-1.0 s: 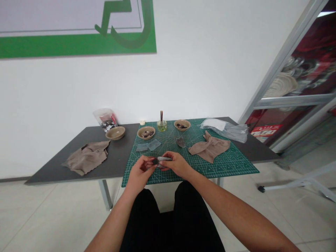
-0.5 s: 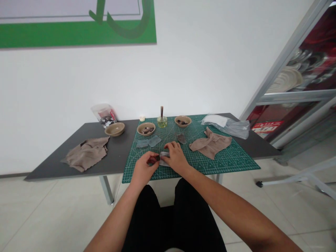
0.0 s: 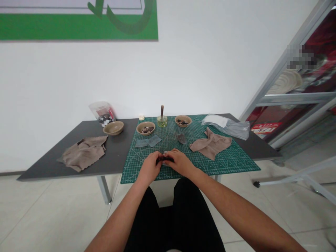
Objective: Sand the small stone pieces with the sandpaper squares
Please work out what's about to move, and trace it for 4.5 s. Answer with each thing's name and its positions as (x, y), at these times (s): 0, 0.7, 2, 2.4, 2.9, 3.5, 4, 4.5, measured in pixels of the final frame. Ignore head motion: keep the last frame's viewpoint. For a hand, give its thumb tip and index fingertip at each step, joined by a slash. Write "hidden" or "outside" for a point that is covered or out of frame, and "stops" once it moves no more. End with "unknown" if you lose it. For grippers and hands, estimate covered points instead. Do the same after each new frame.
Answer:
small dark brown stone piece: (162, 159) (165, 160) (171, 161) (169, 160) (178, 151) (177, 156) (176, 157) (178, 152)
left hand: (160, 161)/(163, 159) (164, 163)/(167, 160) (163, 163)/(167, 160) (163, 163)/(167, 160) (163, 163)/(166, 160) (163, 162)/(166, 161) (163, 162)/(166, 161) (166, 164)/(170, 152)
right hand: (164, 162)/(163, 160) (166, 163)/(164, 162) (169, 162)/(167, 163) (169, 162)/(167, 163) (173, 153)/(170, 148) (173, 158)/(170, 155) (172, 158)/(169, 154) (174, 154)/(173, 149)

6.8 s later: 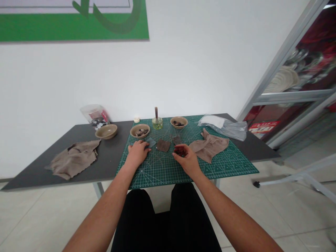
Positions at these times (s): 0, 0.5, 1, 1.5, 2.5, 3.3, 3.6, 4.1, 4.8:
small dark brown stone piece: (180, 151) (180, 151) (179, 150) (173, 157) (161, 166) (159, 168) (164, 167) (161, 169) (161, 162)
blue-gray sandpaper square: (151, 142) (151, 142) (159, 158) (163, 166) (162, 168) (160, 168) (163, 167) stops
left hand: (149, 148)/(149, 146) (149, 147)/(148, 147) (151, 156)/(151, 156) (158, 168)/(160, 162) (155, 169)/(159, 162) (154, 171)/(155, 166) (154, 170)/(155, 166) (154, 170)/(156, 166) (159, 171)/(161, 169)
right hand: (173, 154)/(175, 148) (173, 154)/(175, 148) (172, 152)/(174, 149) (167, 160)/(168, 160) (160, 168)/(157, 169) (160, 169)/(157, 171) (162, 168)/(159, 168) (160, 172)/(159, 172) (165, 164)/(160, 160)

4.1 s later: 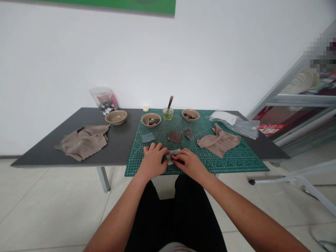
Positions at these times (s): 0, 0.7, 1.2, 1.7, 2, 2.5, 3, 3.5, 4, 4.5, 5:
small dark brown stone piece: (174, 158) (174, 152) (162, 147) (163, 145) (165, 146) (166, 146) (166, 148) (167, 148) (166, 149) stops
blue-gray sandpaper square: (172, 157) (175, 157) (177, 142) (172, 142) (174, 142) (175, 145) (175, 145) (177, 147) (178, 145) (173, 148) (173, 149)
left hand: (167, 159)/(168, 155) (171, 160)/(173, 158) (169, 149)/(168, 144) (168, 147)/(167, 147) (170, 148)/(167, 148) (171, 150)/(167, 151) (170, 150)/(171, 147) (170, 150)/(171, 148) (170, 150)/(171, 149) (170, 151)/(169, 154) (169, 151)/(170, 154)
right hand: (172, 161)/(171, 161) (177, 154)/(171, 150) (181, 146)/(182, 146) (172, 145)/(172, 146) (173, 147)/(174, 147) (173, 148)/(176, 139) (174, 145)/(172, 144) (173, 147)/(173, 145) (176, 143)/(176, 142) (172, 149)/(170, 148) (173, 149)/(171, 147)

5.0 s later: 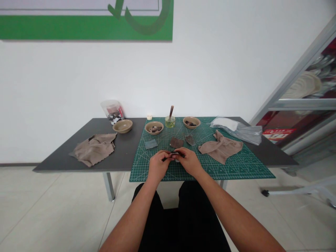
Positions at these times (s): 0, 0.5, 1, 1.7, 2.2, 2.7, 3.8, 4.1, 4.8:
blue-gray sandpaper square: (175, 155) (177, 154) (179, 152) (176, 156) (179, 155) (181, 151) (175, 154) stops
left hand: (171, 157)/(172, 160) (171, 156)/(171, 161) (172, 156)/(173, 153) (172, 157)/(173, 160) (172, 158)/(173, 158) (168, 153)/(167, 149) (172, 160)/(172, 162) stops
right hand: (174, 155)/(173, 153) (173, 157)/(173, 156) (175, 151)/(176, 151) (172, 157)/(173, 155) (174, 155)/(176, 154) (179, 148)/(178, 145) (172, 157)/(173, 158) (173, 154)/(175, 158) (175, 157)/(173, 159)

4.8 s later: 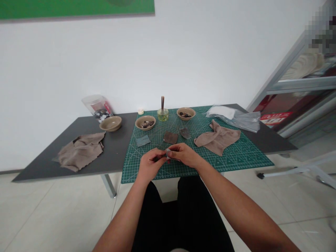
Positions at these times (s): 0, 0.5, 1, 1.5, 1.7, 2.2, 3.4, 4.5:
small dark brown stone piece: (160, 157) (161, 153) (157, 152) (159, 157) (156, 157) (145, 152) (131, 146) (124, 155)
blue-gray sandpaper square: (169, 153) (171, 153) (168, 151) (168, 152) (167, 151) (169, 130) (157, 135) (148, 142)
blue-gray sandpaper square: (143, 141) (143, 141) (143, 141) (143, 141) (143, 141) (143, 141) (140, 141) (136, 146)
left hand: (167, 158)/(167, 157) (166, 157)/(165, 154) (160, 151)/(163, 149) (171, 159)/(167, 158) (167, 155)/(162, 160) (149, 148)/(153, 145) (135, 145)/(137, 147) (134, 150)/(133, 153)
right hand: (167, 154)/(166, 157) (168, 152)/(169, 156) (167, 154)/(172, 149) (167, 157)/(174, 152) (168, 155)/(174, 153) (172, 133)/(172, 131) (160, 140)/(159, 140) (156, 146)/(153, 144)

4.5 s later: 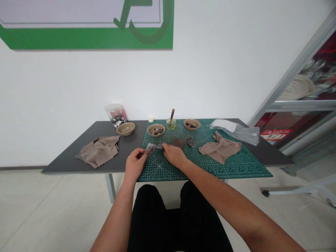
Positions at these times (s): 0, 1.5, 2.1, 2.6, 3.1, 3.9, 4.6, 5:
small dark brown stone piece: (140, 155) (155, 156) (161, 150) (161, 151) stops
blue-gray sandpaper square: (160, 146) (169, 141) stops
blue-gray sandpaper square: (150, 148) (174, 149) (171, 148) (169, 149) (169, 149) (171, 149) (169, 150) (168, 150)
left hand: (148, 152)/(147, 154) (158, 156)/(159, 156) (167, 151)/(167, 150) (165, 152)/(164, 153) (166, 154)/(167, 155) stops
right hand: (166, 150)/(163, 149) (172, 152)/(174, 152) (169, 149)/(170, 143) (167, 149)/(168, 147) (167, 149)/(167, 149) (169, 146)/(168, 146) (166, 151)/(166, 152) (167, 150)/(167, 152)

